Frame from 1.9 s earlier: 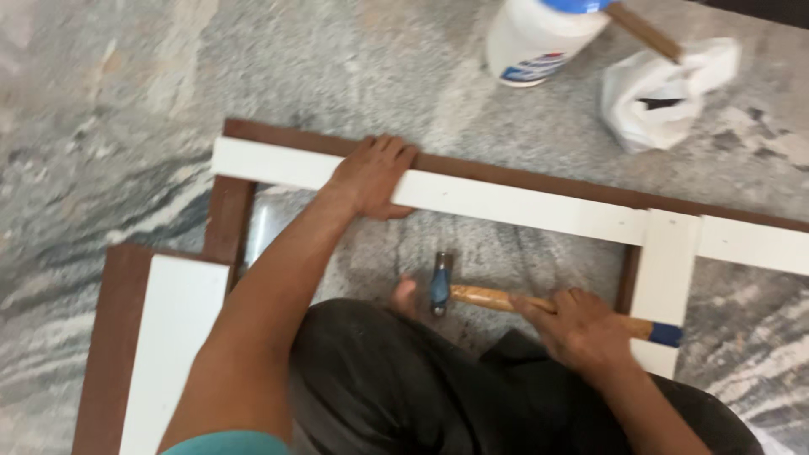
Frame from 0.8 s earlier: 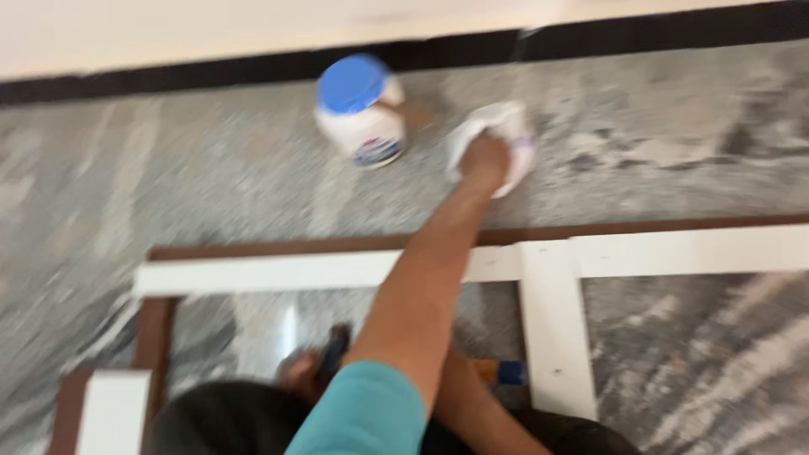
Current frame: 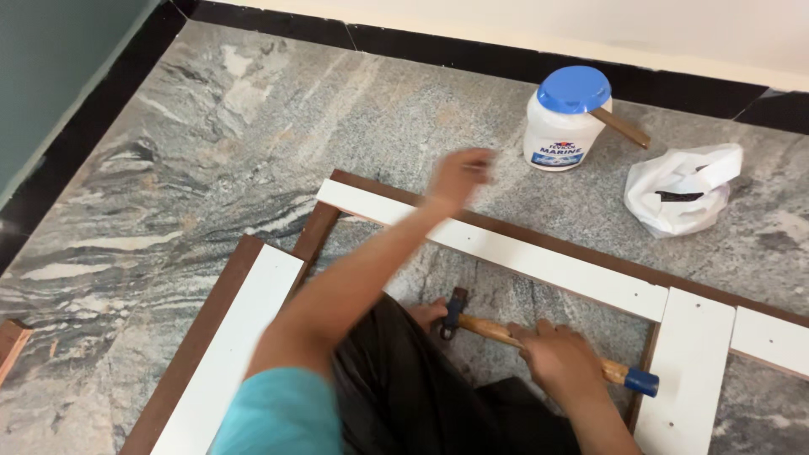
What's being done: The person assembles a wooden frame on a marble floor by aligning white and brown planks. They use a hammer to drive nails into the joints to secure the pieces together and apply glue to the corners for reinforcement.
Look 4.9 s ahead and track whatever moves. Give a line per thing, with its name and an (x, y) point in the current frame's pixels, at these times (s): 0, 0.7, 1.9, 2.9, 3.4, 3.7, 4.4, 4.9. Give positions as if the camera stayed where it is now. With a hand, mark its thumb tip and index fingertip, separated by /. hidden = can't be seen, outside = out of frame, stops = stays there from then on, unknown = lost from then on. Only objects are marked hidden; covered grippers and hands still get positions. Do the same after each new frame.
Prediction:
ball-peen hammer with wooden handle: (508, 336) (500, 236) (395, 205) (367, 191) (370, 198) (368, 174) (358, 185) (434, 215)
small metal nail: (478, 166) (345, 187) (337, 181) (339, 186) (342, 188) (335, 179) stops
left hand: (482, 168)/(495, 154) (349, 188)/(348, 185) (346, 185)/(342, 183) (350, 188)/(346, 187) (351, 192)/(347, 193) (332, 187)/(327, 178) (332, 188)/(329, 179) (338, 199)/(340, 172)
right hand: (522, 349)/(507, 323) (492, 283)/(503, 261) (397, 241)/(407, 218) (382, 224)/(378, 191) (388, 227)/(383, 196) (382, 215)/(383, 181) (371, 216)/(356, 188) (441, 256)/(448, 225)

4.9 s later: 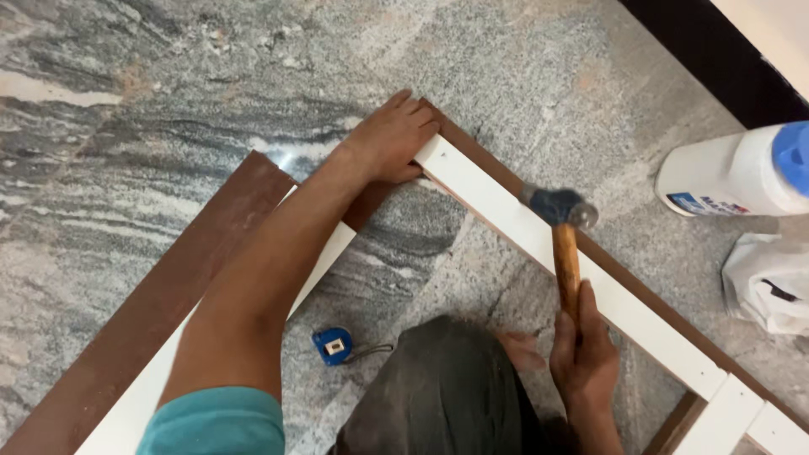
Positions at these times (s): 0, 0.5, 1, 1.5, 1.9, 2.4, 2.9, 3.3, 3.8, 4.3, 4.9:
ball-peen hammer with wooden handle: (566, 263) (556, 277) (533, 207) (557, 194) (516, 189) (529, 191) (582, 188) (521, 216) (557, 368) (513, 355) (536, 185)
left hand: (415, 169)/(430, 131) (417, 173)/(428, 132) (414, 175)/(434, 128) (421, 176)/(436, 127) (416, 178)/(436, 133) (418, 179)/(435, 133) (415, 172)/(433, 127) (415, 172)/(428, 132) (405, 170)/(413, 140) (412, 175)/(421, 131) (420, 178)/(431, 130)
right hand: (563, 319)/(587, 287) (558, 328)/(577, 298) (539, 266)/(556, 233) (551, 257)/(573, 225) (522, 253)/(538, 218) (529, 260)/(548, 227) (555, 249)/(595, 213) (523, 279)/(544, 240) (551, 407)/(569, 383) (517, 398)/(532, 369) (559, 221)/(556, 195)

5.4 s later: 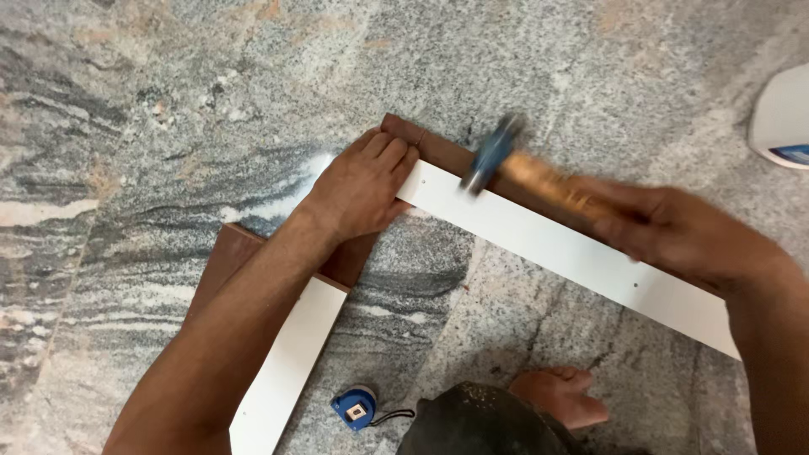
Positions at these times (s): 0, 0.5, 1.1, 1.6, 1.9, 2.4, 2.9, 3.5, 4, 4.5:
ball-peen hammer with wooden handle: (552, 186) (684, 356) (707, 417) (665, 417) outside (663, 396) (655, 355) (678, 268) (476, 213) (450, 208)
small metal nail: hidden hidden hidden hidden hidden outside (370, 240) (369, 232) (356, 230) (350, 228)
left hand: (410, 207)/(409, 149) (428, 194)/(436, 146) (434, 190)/(430, 143) outside outside outside (386, 162)/(379, 151) (398, 166)/(391, 159) stops
right hand: (590, 224)/(572, 188) (711, 430)/(713, 365) outside/(710, 408) outside/(664, 406) outside/(672, 410) (656, 443)/(671, 395) (654, 398)/(650, 380) (651, 343)/(678, 297) (503, 277)/(517, 219) (491, 274)/(485, 222)

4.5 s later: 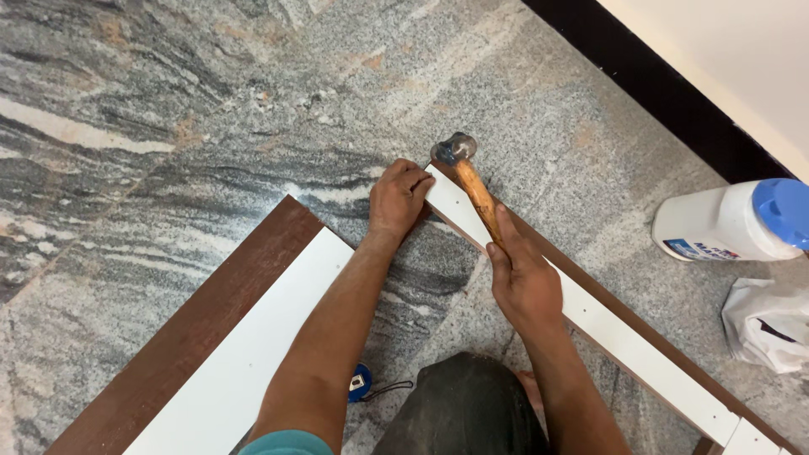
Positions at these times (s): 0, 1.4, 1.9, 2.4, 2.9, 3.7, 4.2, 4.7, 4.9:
ball-peen hammer with wooden handle: (479, 197) (521, 175) (535, 164) (574, 179) (564, 187) (474, 209) (476, 226) (581, 443) (576, 431)
left hand: (432, 181)/(426, 178) (396, 176)/(395, 154) (397, 189)/(396, 167) (397, 187)/(402, 169) (399, 185)/(403, 167) (397, 181)/(403, 165) (400, 179)/(401, 160) (464, 247)/(454, 190) (430, 231)/(441, 186)
right hand: (490, 249)/(500, 208) (522, 242)/(540, 205) (532, 241)/(555, 207) (555, 237)/(566, 206) (542, 251)/(570, 215) (484, 247)/(493, 205) (483, 266)/(499, 224) (586, 424)/(601, 391) (584, 442)/(599, 411)

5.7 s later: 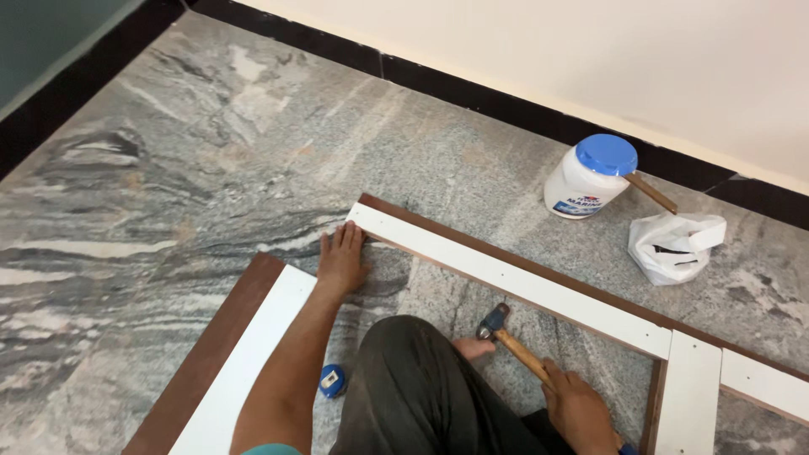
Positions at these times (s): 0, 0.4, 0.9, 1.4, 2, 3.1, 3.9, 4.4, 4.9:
ball-peen hammer with wooden handle: (527, 358) (525, 363) (527, 354) (527, 354) (514, 358) hidden hidden (537, 318) (538, 315)
small white laminated wood block: hidden hidden hidden hidden hidden outside outside (147, 448) (356, 199)
left hand: (367, 268)/(355, 226) (366, 263)/(345, 225) (358, 281)/(333, 244) (294, 369)/(247, 340) (295, 358)/(247, 330) outside outside outside/(146, 439) (369, 220)/(345, 192)

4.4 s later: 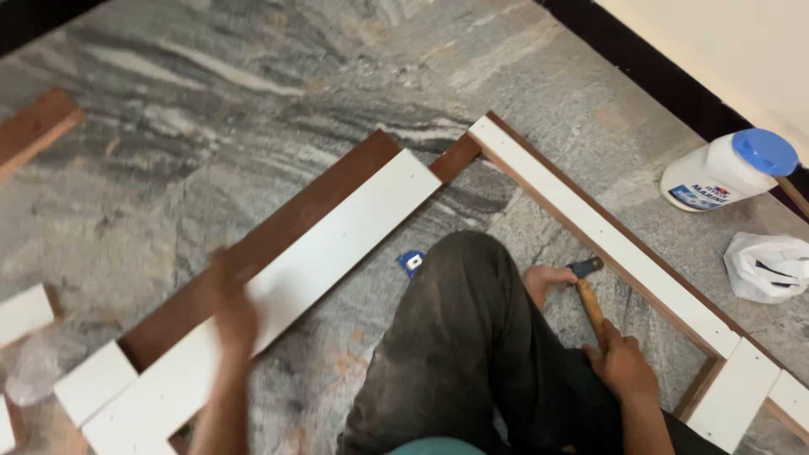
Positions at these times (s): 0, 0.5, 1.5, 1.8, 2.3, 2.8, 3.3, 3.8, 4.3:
small white laminated wood block: (225, 268) (472, 128) (473, 138) (475, 137) (472, 137) (472, 138) (467, 142) (481, 133) (477, 141)
left hand: (235, 286)/(223, 261) (470, 157)/(460, 120) (475, 167)/(447, 128) (476, 162)/(454, 137) (469, 162)/(451, 142) (470, 165)/(451, 140) (463, 171)/(442, 143) (451, 142)/(469, 120) (449, 145)/(471, 131)

